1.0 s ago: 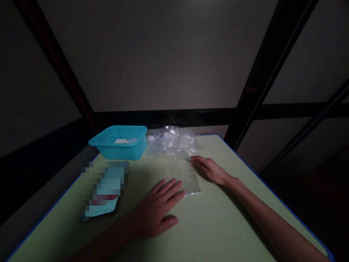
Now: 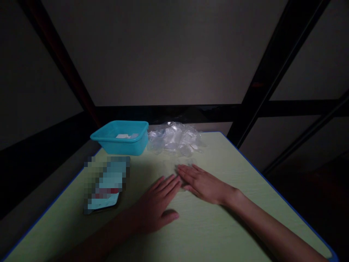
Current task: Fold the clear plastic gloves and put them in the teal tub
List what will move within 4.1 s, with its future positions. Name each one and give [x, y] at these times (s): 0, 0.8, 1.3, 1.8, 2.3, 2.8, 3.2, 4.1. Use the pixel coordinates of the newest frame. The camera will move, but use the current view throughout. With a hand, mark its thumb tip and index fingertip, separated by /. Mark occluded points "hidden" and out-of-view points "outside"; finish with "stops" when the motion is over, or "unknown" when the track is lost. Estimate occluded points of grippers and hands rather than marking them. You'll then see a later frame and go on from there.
clear plastic glove: [178, 169] [177, 168] [178, 170] [177, 171] [180, 177] [178, 197] [174, 199] [172, 193]
left hand: [175, 215]/[183, 186] [174, 218]/[181, 187] [160, 197]/[170, 183] [162, 198]/[170, 183] [160, 183]/[165, 183] [160, 175]/[158, 178] [161, 178]/[155, 183] [178, 167]/[182, 163]
right hand: [182, 188]/[175, 172] [182, 201]/[177, 173] [196, 194]/[191, 191] [195, 184]/[191, 188] [195, 171]/[195, 177] [191, 176]/[195, 178] [189, 180]/[188, 173] [203, 212]/[192, 212]

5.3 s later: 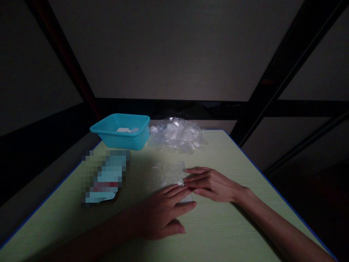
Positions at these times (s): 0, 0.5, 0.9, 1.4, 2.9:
left hand: [186, 235]/[197, 206] [185, 238]/[198, 209] [184, 238]/[197, 209] [183, 239]/[199, 212] [168, 216]/[177, 214]
right hand: [193, 194]/[182, 189] [191, 184]/[184, 179] [189, 177]/[182, 169] [189, 174]/[180, 161] [193, 212]/[194, 215]

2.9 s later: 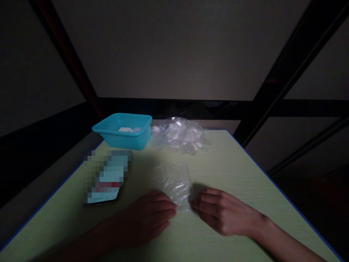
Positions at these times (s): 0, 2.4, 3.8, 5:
clear plastic glove: [173, 186] [174, 184] [174, 178] [175, 179]
left hand: [171, 218]/[180, 216] [164, 204]/[171, 206] [151, 190]/[155, 173] [154, 189]/[159, 174]

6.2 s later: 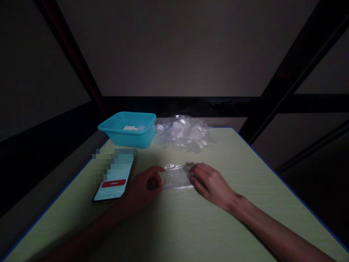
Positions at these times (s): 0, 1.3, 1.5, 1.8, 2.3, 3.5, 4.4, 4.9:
left hand: [160, 188]/[166, 174] [161, 191]/[165, 170] [159, 190]/[166, 172] [179, 210]/[185, 178] [183, 222]/[190, 188] [163, 196]/[161, 190] [168, 196]/[173, 200] [171, 199]/[173, 201]
right hand: [192, 177]/[189, 179] [182, 195]/[179, 171] [182, 198]/[180, 170] [181, 204]/[180, 171] [183, 202]/[182, 169] [198, 175]/[199, 179] [190, 203]/[197, 207] [189, 200]/[196, 204]

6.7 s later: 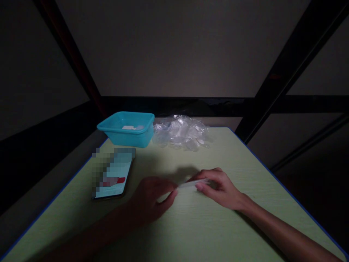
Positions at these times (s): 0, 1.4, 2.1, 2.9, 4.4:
left hand: [176, 188]/[177, 195] [176, 176]/[174, 177] [174, 174]/[174, 170] [176, 179]/[171, 162] [177, 185]/[179, 168]
right hand: [194, 185]/[194, 191] [189, 175]/[189, 177] unknown

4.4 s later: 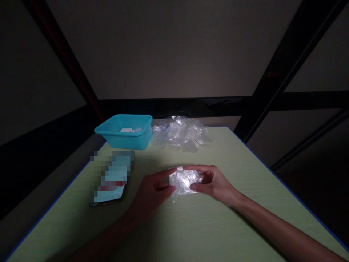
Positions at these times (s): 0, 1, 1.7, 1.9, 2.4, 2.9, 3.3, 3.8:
clear plastic glove: [184, 182] [185, 181] [184, 180] [184, 179] [185, 178] [183, 178] [174, 168] [150, 146]
right hand: [189, 189]/[181, 170] [191, 189]/[180, 165] [190, 190]/[181, 163] [190, 189]/[181, 162] [190, 187]/[184, 157] [187, 176]/[187, 154] [176, 165]/[176, 152] [147, 142]/[156, 144]

